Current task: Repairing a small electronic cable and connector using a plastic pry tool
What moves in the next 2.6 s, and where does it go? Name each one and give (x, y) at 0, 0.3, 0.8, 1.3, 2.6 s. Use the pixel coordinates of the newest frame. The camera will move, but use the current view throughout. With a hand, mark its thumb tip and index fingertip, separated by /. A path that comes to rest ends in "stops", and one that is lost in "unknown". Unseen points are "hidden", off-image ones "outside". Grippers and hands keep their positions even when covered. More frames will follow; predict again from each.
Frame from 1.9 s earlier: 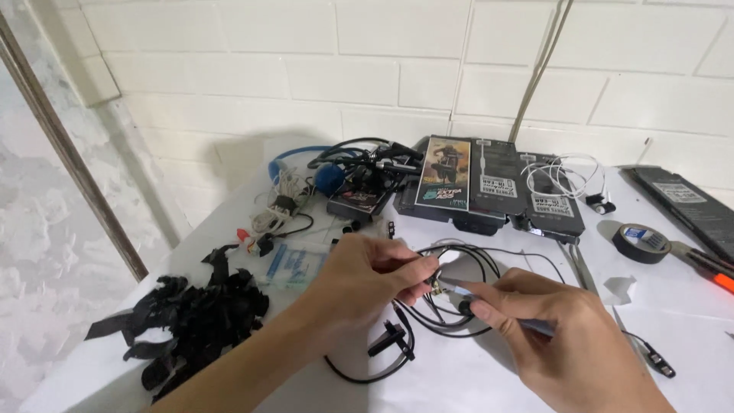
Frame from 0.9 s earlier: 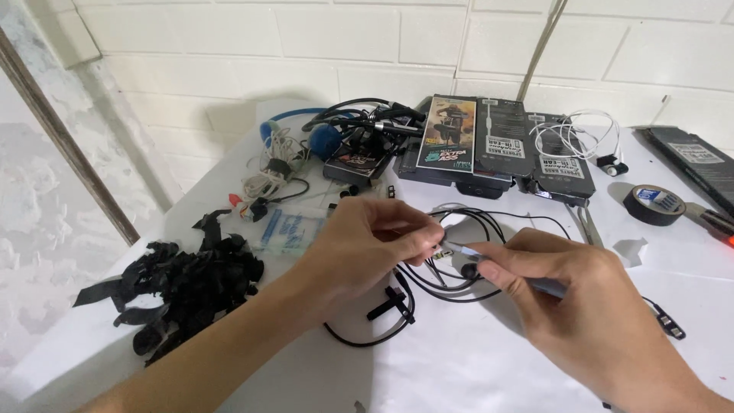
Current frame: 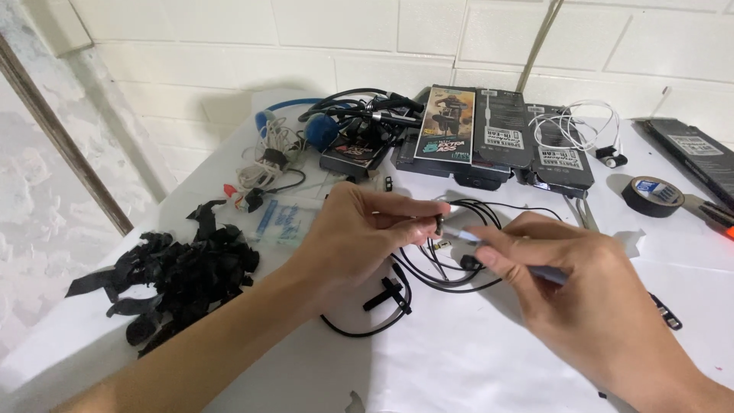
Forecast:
right hand: (480, 255)/(461, 231) (481, 262)/(458, 256) (481, 262)/(458, 252) (476, 267)/(453, 253) (479, 255)/(458, 247)

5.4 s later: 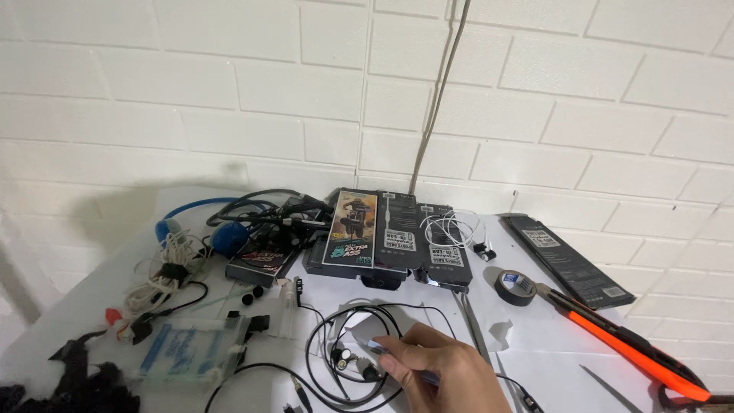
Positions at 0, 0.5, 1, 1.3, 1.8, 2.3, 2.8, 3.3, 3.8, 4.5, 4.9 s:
round black earbud housing: (369, 373) (369, 373) (369, 373) (369, 373) (363, 350) (339, 349) (349, 336) (348, 351) (344, 348) (343, 340) (354, 355)
right hand: (382, 357)/(377, 343) (384, 357)/(377, 340) (385, 343)/(378, 339) (390, 357)/(375, 341) (397, 370)/(379, 352) (385, 378)/(361, 353) (378, 381)/(363, 361) (384, 379)/(366, 355) (386, 376)/(371, 352) (391, 371)/(382, 342) (379, 367)/(380, 356)

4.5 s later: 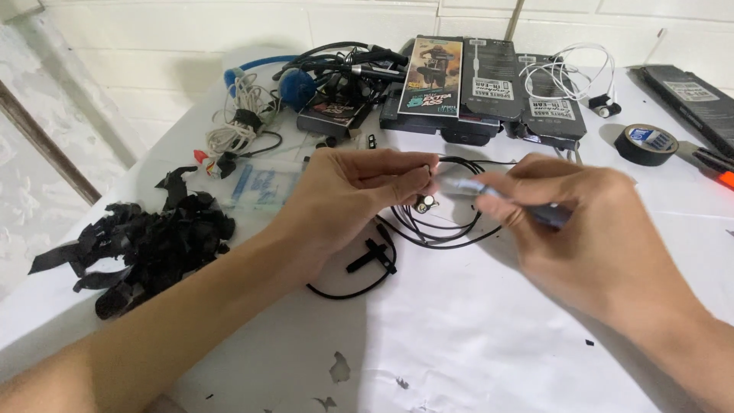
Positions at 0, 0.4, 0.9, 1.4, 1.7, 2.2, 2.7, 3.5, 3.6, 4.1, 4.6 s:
light blue pry tool: (510, 201) (507, 205) (511, 207) (500, 211) (502, 211) (502, 216) (504, 216) (496, 218) (498, 215) (503, 208) (503, 205)
round black earbud housing: (430, 172) (442, 186) (438, 184) (436, 186) (439, 186) (439, 190) (441, 190) (439, 181) (433, 177) (438, 182) (432, 182)
left hand: (426, 184)/(435, 161) (442, 200)/(446, 171) (433, 189)/(439, 167) (432, 188)/(437, 166) (434, 192)/(440, 172) (438, 200)/(443, 177) (438, 202)/(445, 176) (435, 183)/(448, 166) (434, 179)/(447, 168) (439, 186)/(451, 172) (437, 200)/(439, 154)
right hand: (482, 208)/(471, 182) (470, 199)/(469, 193) (468, 202)/(465, 190) (459, 210)/(454, 202) (460, 210)/(453, 201) (461, 220)/(446, 214) (463, 216)/(449, 212) (459, 222)/(448, 216) (461, 211)/(455, 211) (467, 207)/(457, 197) (470, 204)/(464, 193)

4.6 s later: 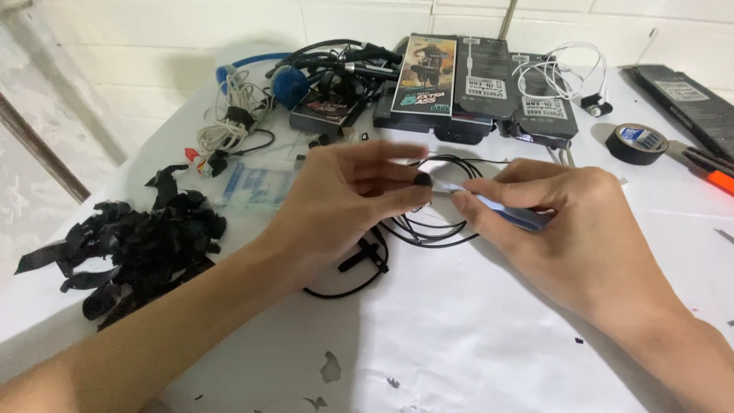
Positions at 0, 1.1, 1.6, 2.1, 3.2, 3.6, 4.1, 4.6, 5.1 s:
round black earbud housing: (422, 181) (425, 169) (426, 175) (421, 181) (417, 185) (418, 178) (427, 186) (432, 181) (437, 178)
left hand: (427, 199)/(430, 153) (427, 176)/(434, 166) (432, 186)/(439, 171) (428, 188)/(431, 183) (413, 186)/(417, 187) (413, 187)/(417, 173) (427, 187)/(430, 181) (432, 191)/(438, 169) (438, 178)/(440, 174)
right hand: (461, 203)/(455, 192) (458, 204)/(451, 179) (457, 195)/(445, 199) (450, 212)/(441, 185) (467, 187)/(504, 236) (455, 194)/(435, 196) (450, 206)/(432, 203) (447, 203)/(453, 244) (459, 197)/(444, 201)

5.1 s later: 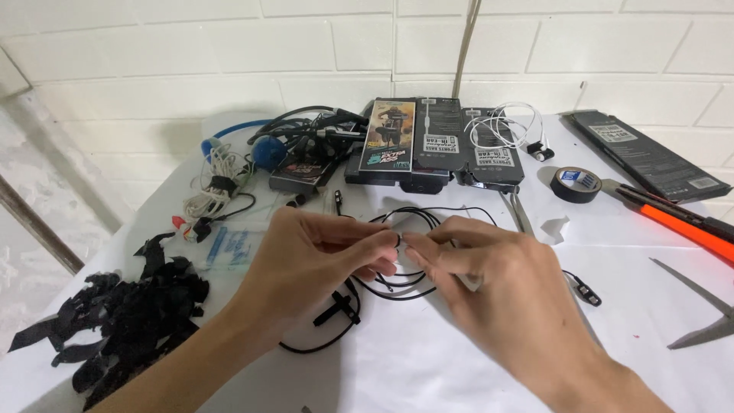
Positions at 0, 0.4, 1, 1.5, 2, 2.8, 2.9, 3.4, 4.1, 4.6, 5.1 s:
light blue pry tool: (445, 265) (463, 267) (443, 251) (443, 250) (436, 256) (420, 245) (453, 261) (448, 254) (455, 269) (425, 246) (441, 248)
round black earbud housing: (397, 239) (401, 241) (382, 226) (385, 235) (381, 233) (382, 238) (380, 231) (381, 224) (386, 229) (388, 242) (387, 236)
left hand: (396, 239)/(401, 233) (399, 257)/(403, 229) (383, 238)/(385, 214) (386, 240)/(390, 231) (385, 243)/(386, 235) (381, 244)/(388, 242) (380, 239)/(387, 229) (384, 246)/(385, 213) (384, 230)/(389, 223) (390, 251)/(396, 233) (386, 239)/(392, 236)
right hand: (415, 256)/(404, 259) (426, 253)/(407, 266) (426, 252)/(404, 229) (427, 248)/(406, 235) (425, 264)/(405, 247) (439, 248)/(406, 245) (434, 253)/(406, 256) (430, 253)/(408, 261) (421, 248)/(414, 284) (416, 256)/(404, 234) (412, 254)/(409, 241)

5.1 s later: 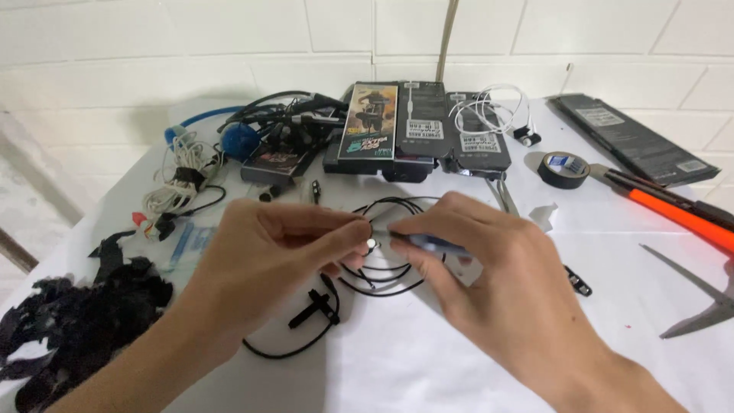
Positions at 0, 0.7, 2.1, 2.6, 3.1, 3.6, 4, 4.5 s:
light blue pry tool: (424, 241) (448, 257) (447, 252) (444, 257) (431, 258) (440, 256) (437, 255) (431, 251)
left hand: (366, 232)/(373, 229) (368, 235)/(375, 225) (376, 242)/(380, 227) (373, 245)/(378, 232) (364, 240)/(369, 226) (365, 237)/(372, 227) (364, 232)/(366, 215) (369, 246)/(372, 229)
right hand: (393, 249)/(390, 234) (404, 243)/(396, 250) (407, 242)/(396, 235) (404, 245)/(393, 242) (392, 254)/(378, 253) (406, 249)/(396, 246) (408, 247)/(398, 244) (396, 242)/(388, 235)

